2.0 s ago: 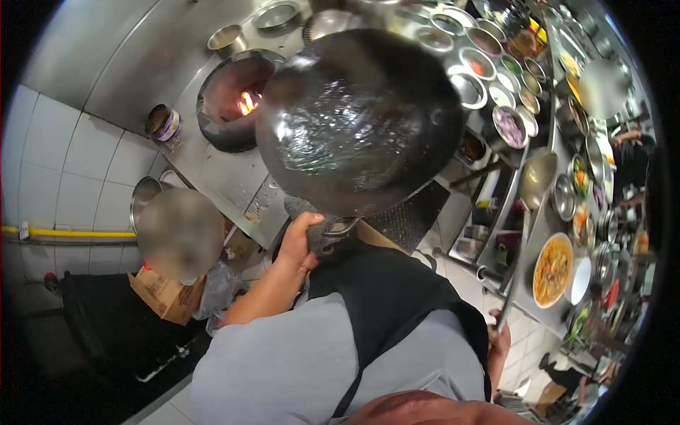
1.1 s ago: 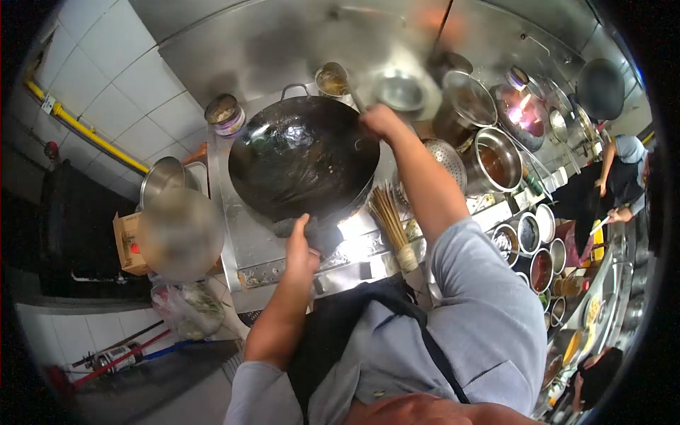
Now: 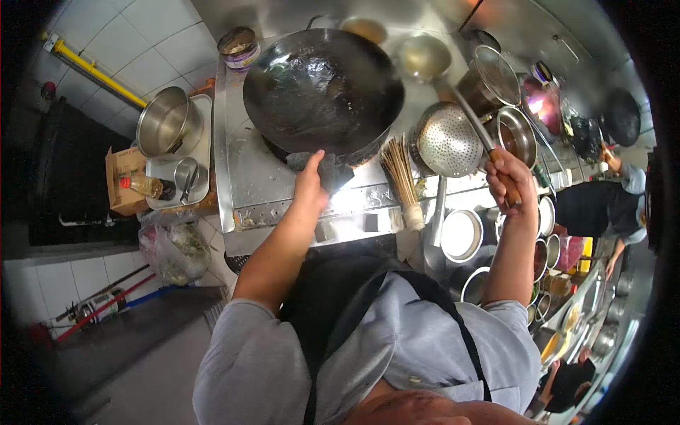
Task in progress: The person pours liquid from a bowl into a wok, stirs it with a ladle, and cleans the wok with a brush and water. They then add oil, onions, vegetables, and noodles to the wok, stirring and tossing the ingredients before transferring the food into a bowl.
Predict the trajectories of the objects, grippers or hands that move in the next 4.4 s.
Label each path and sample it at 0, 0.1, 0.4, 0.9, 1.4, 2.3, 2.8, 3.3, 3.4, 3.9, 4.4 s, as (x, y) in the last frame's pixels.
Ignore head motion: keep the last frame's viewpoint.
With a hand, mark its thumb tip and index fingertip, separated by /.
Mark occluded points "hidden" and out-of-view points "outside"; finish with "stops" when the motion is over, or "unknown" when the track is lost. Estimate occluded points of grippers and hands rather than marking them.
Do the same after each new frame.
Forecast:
dark gray cloth: (327, 170) (327, 170) (314, 183) (272, 238) (281, 243) (331, 173) (321, 194) (335, 180) (331, 185) (286, 257) (236, 280)
long steel ladle with wooden handle: (461, 106) (450, 111) (471, 55) (459, 58) (398, 57) (455, 124) (440, 78) (446, 76) (448, 79) (432, 137) (271, 182)
left hand: (322, 151)/(328, 153) (319, 151)/(326, 155) (322, 172)/(327, 175) (278, 233)/(279, 230) (285, 255)/(280, 240) (322, 154)/(334, 157) (322, 191)/(322, 188) (329, 168)/(334, 167) (329, 182)/(333, 179) (286, 262)/(282, 245) (234, 284)/(229, 269)
right hand: (501, 157)/(491, 148) (488, 189)/(482, 161) (463, 114)/(475, 89) (456, 131)/(469, 101) (434, 72)/(433, 76) (494, 201)/(486, 172) (444, 109)/(445, 101) (468, 89)/(465, 90) (480, 104)/(474, 104) (456, 211)/(456, 177) (339, 278)/(321, 246)

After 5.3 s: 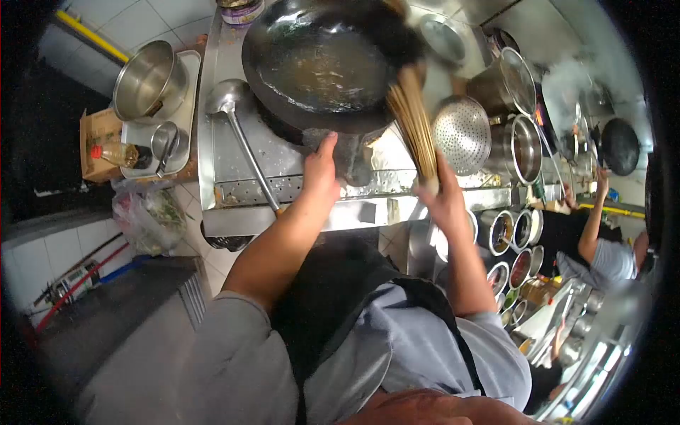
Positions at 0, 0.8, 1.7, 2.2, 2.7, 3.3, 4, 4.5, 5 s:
dark gray cloth: (344, 154) (338, 154) (339, 160) (339, 162) (339, 160) (341, 162) (333, 166) stops
bamboo wok brush: (415, 130) (355, 47) (351, 108) (351, 107) (378, 84) (351, 48) (326, 53) (320, 85) (364, 72)
left hand: (330, 133)/(336, 135) (332, 136)/(336, 136) (332, 138)/(340, 143) (326, 140)/(335, 146) (329, 138)/(343, 146) (328, 139)/(343, 144) (323, 144)/(335, 150) stops
right hand: (418, 189)/(439, 151) (384, 51)/(384, 46) (399, 113)/(390, 102) (386, 115)/(375, 101) (403, 102)/(380, 90) (376, 73)/(371, 62) (357, 77)/(353, 66) (359, 93)/(357, 86) (408, 87)/(390, 74)

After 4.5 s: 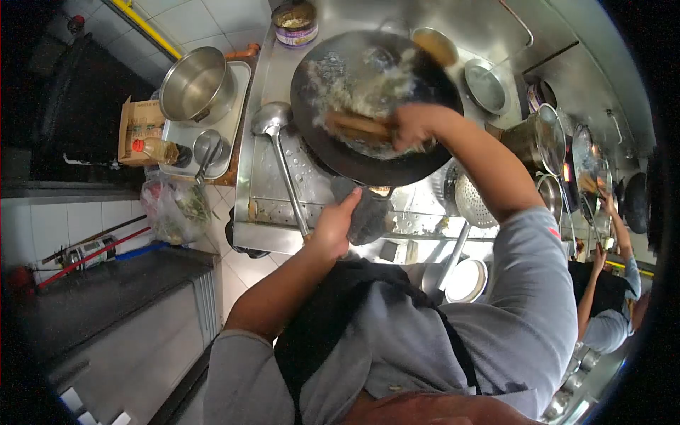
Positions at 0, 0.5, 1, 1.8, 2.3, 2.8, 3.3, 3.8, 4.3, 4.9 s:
black wok: (376, 107) (376, 107) (377, 107) (380, 108) (374, 107) (379, 106) (378, 108) (377, 106) (376, 105) (396, 108)
dark gray cloth: (365, 210) (368, 213) (370, 213) (371, 210) (362, 211) (371, 208) (370, 208) (370, 208) (369, 206) (388, 213)
bamboo wok brush: (364, 129) (407, 117) (420, 87) (443, 87) (342, 91) (358, 89) (427, 70) (400, 105) (338, 95) (353, 120)
left hand: (358, 190)/(367, 194) (360, 190)/(370, 194) (361, 190)/(370, 191) (362, 190)/(372, 193) (354, 189)/(363, 194) (364, 187)/(373, 191) (360, 189)/(376, 192) (361, 186)/(373, 192) (361, 188)/(370, 191) (383, 190)/(391, 190)
right hand: (399, 144)/(398, 135) (446, 140)/(430, 123) (434, 103)/(418, 88) (457, 112)/(460, 105) (361, 125)/(368, 118) (385, 126)/(385, 112) (441, 104)/(437, 81) (416, 137)/(401, 109) (356, 125)/(355, 111) (372, 164)/(359, 128)

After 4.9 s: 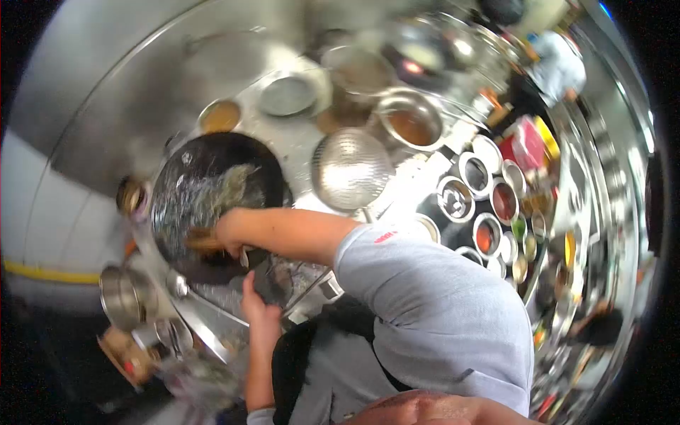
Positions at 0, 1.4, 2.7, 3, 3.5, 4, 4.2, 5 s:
black wok: (218, 207) (229, 231) (218, 207) stops
dark gray cloth: (273, 283) (248, 326) (267, 281) (274, 338) (288, 385) (306, 374) stops
bamboo wok brush: (208, 240) (242, 185) (316, 240) (322, 246) stops
left hand: (251, 275)/(261, 266) (243, 318)/(239, 323) (245, 271)/(254, 267) (258, 329)/(259, 325) (283, 378)/(273, 377) (301, 363)/(295, 360) (310, 362)/(301, 360) (312, 369)/(295, 364)
right hand: (241, 258)/(217, 241) (276, 203)/(270, 191) (340, 276)/(340, 252) (370, 299)/(370, 296) (365, 247)/(357, 246) (367, 245)/(360, 244) (363, 238)/(356, 238) (366, 305)/(367, 301)

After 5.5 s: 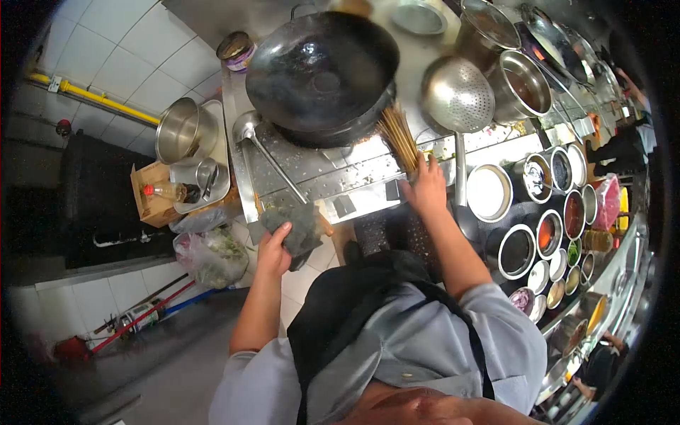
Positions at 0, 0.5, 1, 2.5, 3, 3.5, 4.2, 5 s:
dark gray cloth: (296, 228) (319, 176) (353, 177) (330, 177) (347, 182) (349, 175) (297, 208) hidden
bamboo wok brush: (404, 143) (403, 72) (350, 8) (345, 5) (352, 55) (348, 81) (414, 139) (423, 144)
left hand: (288, 225)/(291, 214) (309, 148)/(329, 148) (323, 139)/(332, 142) (327, 124)/(340, 128) (330, 129)/(338, 137) (326, 126)/(340, 136) (290, 224)/(275, 211) (313, 229)/(312, 209)
right hand: (412, 175)/(423, 158) (411, 119)/(432, 95) (348, 32)/(352, 9) (361, 36)/(355, 14) (380, 69)/(373, 58) (377, 82)/(361, 74) (419, 177)/(431, 154) (448, 364)/(454, 353)

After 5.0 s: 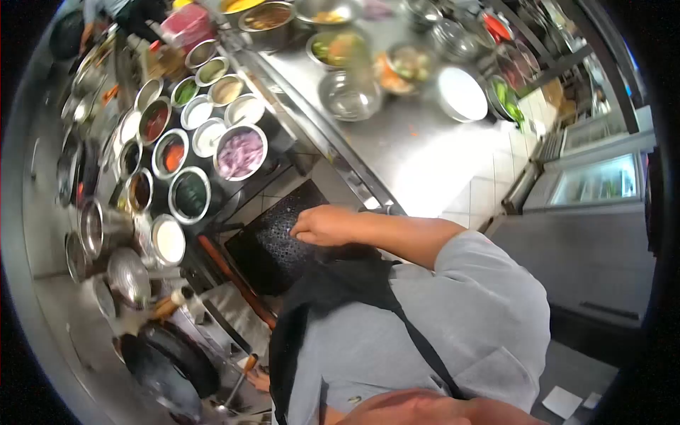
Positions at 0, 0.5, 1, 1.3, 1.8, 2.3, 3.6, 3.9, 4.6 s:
long steel ladle with wooden handle: (236, 388) (236, 388) (236, 388) (236, 388) (238, 389) (230, 393) (92, 229) (86, 246) (146, 343)
steel bowl of meat and zucchini: (408, 66) (408, 66) (421, 56) (285, 197) (283, 403) (287, 416) (193, 375) (188, 378) (238, 404)
left hand: (267, 363)/(252, 367) (290, 226)/(285, 216) (290, 250)/(284, 242) (266, 278)/(267, 268) (300, 411)/(299, 409) (305, 421)/(307, 419) (210, 390)/(213, 389) (204, 392)/(206, 390) (255, 411)/(260, 408)
right hand: (306, 240)/(297, 233) (444, 102)/(440, 105) (438, 61)/(436, 60) (320, 170)/(313, 169) (242, 372)/(241, 367) (234, 379)/(232, 372) (88, 225)/(94, 221) (85, 239)/(91, 237) (153, 337)/(143, 340)

